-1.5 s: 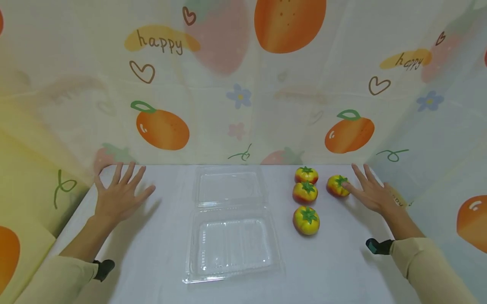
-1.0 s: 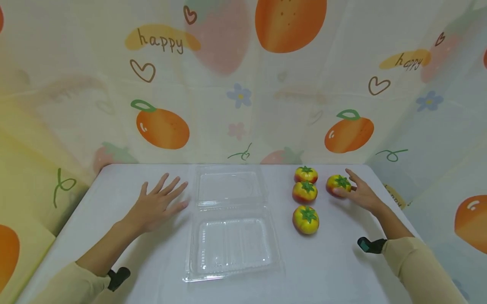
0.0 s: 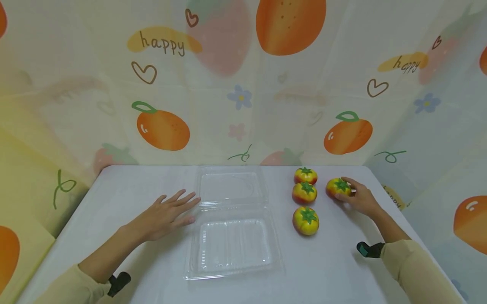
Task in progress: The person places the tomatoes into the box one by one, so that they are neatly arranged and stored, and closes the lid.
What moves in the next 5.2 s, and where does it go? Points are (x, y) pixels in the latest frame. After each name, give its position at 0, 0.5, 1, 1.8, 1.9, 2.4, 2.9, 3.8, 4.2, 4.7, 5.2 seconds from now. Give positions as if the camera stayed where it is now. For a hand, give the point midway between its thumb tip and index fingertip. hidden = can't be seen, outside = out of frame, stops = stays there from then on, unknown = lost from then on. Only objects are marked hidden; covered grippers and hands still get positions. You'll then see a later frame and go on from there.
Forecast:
yellow-red tomato: (339, 189) (337, 183) (317, 180) (276, 203) (273, 204) (263, 210) (250, 218) (229, 228) (223, 231) (217, 229) (216, 229)
right hand: (332, 186) (330, 181) (312, 178) (269, 202) (266, 204) (256, 209) (244, 217) (222, 227) (217, 229) (211, 227) (211, 227)

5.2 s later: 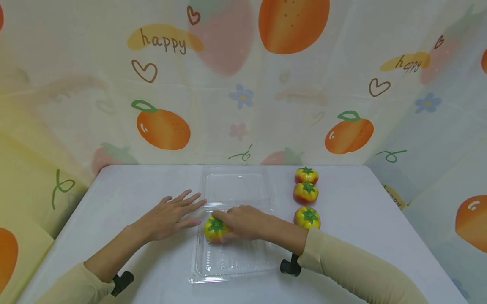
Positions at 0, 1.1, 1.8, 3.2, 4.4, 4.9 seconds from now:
yellow-red tomato: (307, 220) (307, 220) (307, 220) (312, 220) (303, 202) (276, 214)
right hand: (212, 227) (249, 218) (298, 208) (304, 217) (295, 201) (270, 212)

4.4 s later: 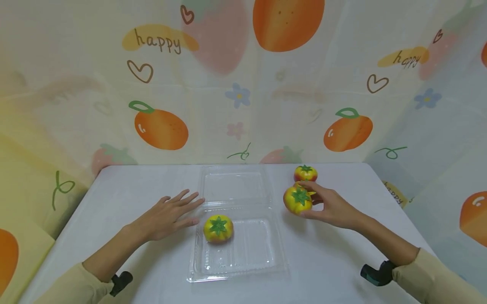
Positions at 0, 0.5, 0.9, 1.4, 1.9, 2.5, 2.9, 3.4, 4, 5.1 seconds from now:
yellow-red tomato: (298, 200) (271, 213) (258, 224) (246, 238) (233, 250) (221, 254) stops
right hand: (293, 200) (267, 211) (252, 223) (239, 237) (227, 249) (214, 252) (211, 252) (210, 253) (235, 226) (297, 182)

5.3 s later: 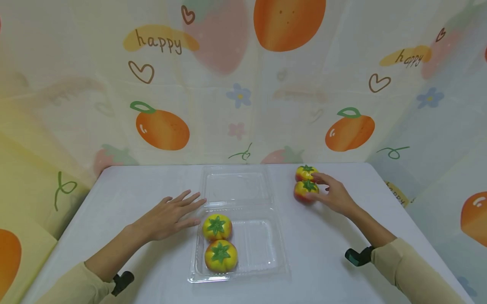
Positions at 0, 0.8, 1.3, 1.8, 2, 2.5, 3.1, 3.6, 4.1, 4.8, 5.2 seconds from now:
yellow-red tomato: (306, 192) (306, 191) (305, 193) (301, 193) (298, 191) (282, 195) (269, 207) (264, 214) (260, 221) (259, 225) (261, 225)
right hand: (304, 184) (304, 189) (303, 191) (299, 192) (296, 191) (281, 195) (267, 206) (261, 214) (257, 220) (254, 225) (256, 224)

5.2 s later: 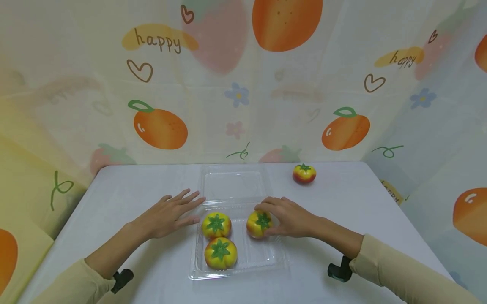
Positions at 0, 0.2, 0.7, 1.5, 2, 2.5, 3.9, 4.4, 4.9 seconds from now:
yellow-red tomato: (304, 174) (304, 174) (304, 174) (304, 174) (304, 174) (304, 174) (303, 184) (297, 190) (285, 198)
right hand: (254, 222) (256, 217) (278, 176) (302, 167) (302, 169) (301, 172) (300, 183) (293, 189) (282, 198)

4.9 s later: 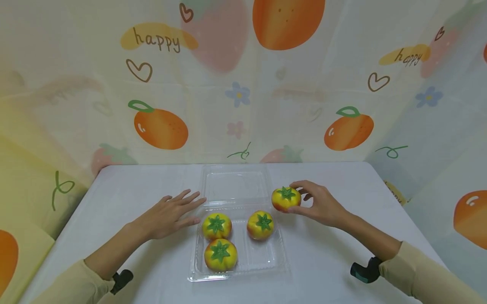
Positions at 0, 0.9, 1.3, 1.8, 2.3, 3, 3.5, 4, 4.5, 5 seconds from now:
yellow-red tomato: (286, 199) (269, 232) (264, 241) (263, 248) (264, 249) stops
right hand: (283, 199) (266, 233) (261, 242) (261, 249) (260, 250) (260, 250) (266, 205) (270, 185) (268, 182) (270, 177)

